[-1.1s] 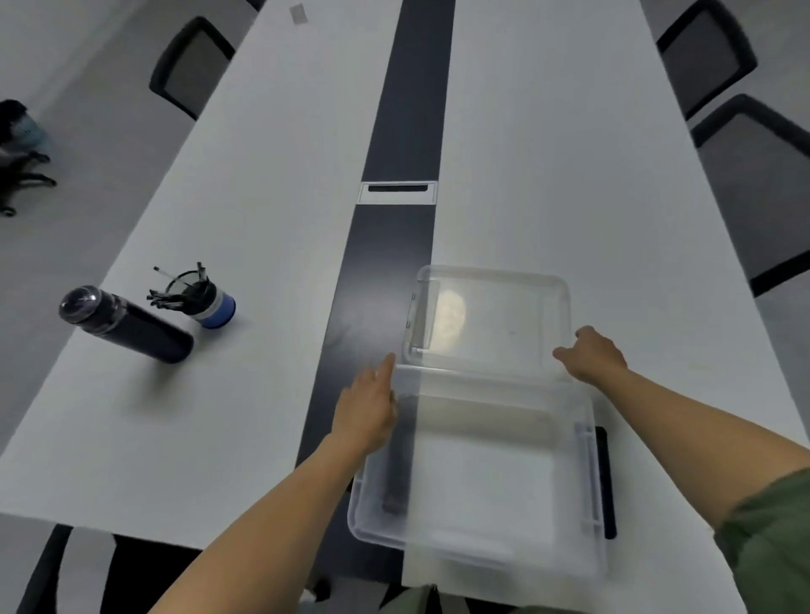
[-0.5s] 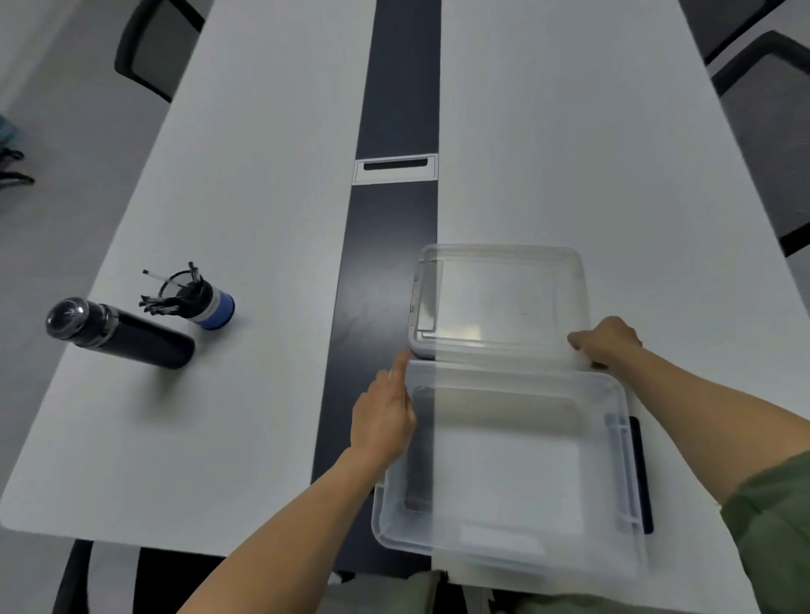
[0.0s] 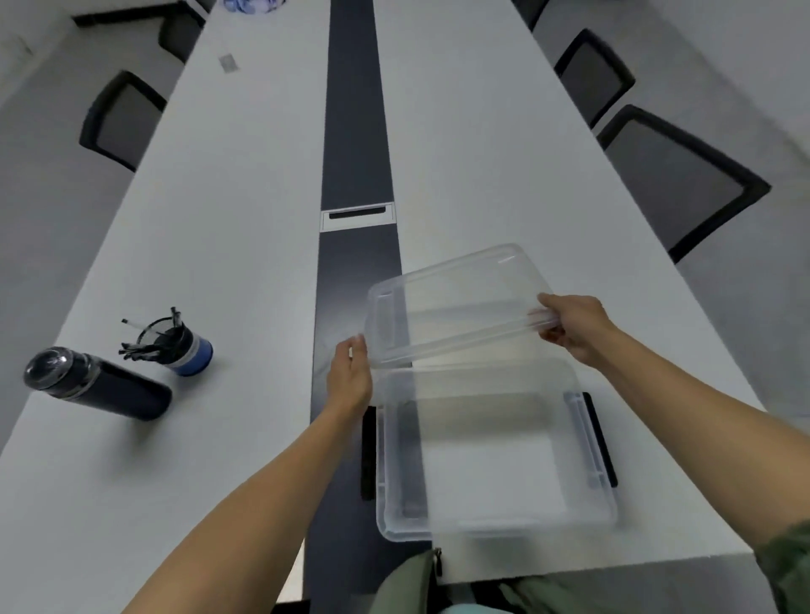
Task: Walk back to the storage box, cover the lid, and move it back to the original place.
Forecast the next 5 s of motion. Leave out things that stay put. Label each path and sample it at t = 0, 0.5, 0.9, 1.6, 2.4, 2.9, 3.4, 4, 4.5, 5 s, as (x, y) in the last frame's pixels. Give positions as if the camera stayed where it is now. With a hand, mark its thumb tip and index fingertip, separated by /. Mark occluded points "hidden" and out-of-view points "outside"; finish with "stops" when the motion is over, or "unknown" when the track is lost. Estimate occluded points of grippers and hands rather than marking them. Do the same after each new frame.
clear plastic lid: (458, 305) (495, 406) (490, 450) (489, 446) (487, 443) (487, 445) (419, 470) outside outside hidden
clear storage box with black latches: (487, 449) (487, 449) (487, 449) (486, 455) (485, 453) (485, 452) (426, 487) outside outside hidden
left hand: (357, 335)/(360, 341) (396, 407)/(380, 390) (389, 452)/(382, 452) (391, 455)/(382, 456) (389, 459)/(379, 460) (373, 428)/(379, 463) (290, 538)/(311, 575) outside unknown
right hand: (535, 299)/(535, 307) (600, 398)/(627, 432) (591, 448)/(634, 490) (579, 442)/(591, 437) (576, 426)/(596, 435) (580, 414)/(591, 441) (501, 414)/(518, 420) outside outside unknown

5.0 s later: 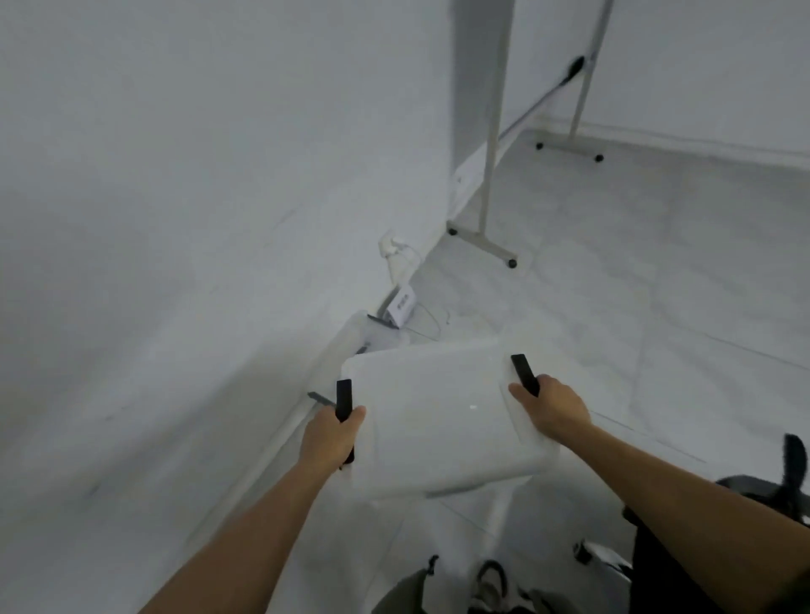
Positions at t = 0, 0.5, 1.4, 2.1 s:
clear plastic lid: (442, 414) (387, 336) (362, 323) (340, 333)
clear storage box with black latches: (443, 428) (391, 343) (366, 326) (346, 336)
left hand: (361, 405)/(355, 425) (333, 357)/(329, 375) (348, 353)/(329, 359) (329, 365)/(309, 361)
right hand: (513, 383)/(532, 397) (425, 300)/(440, 305) (386, 296)/(387, 293) (372, 312)/(360, 303)

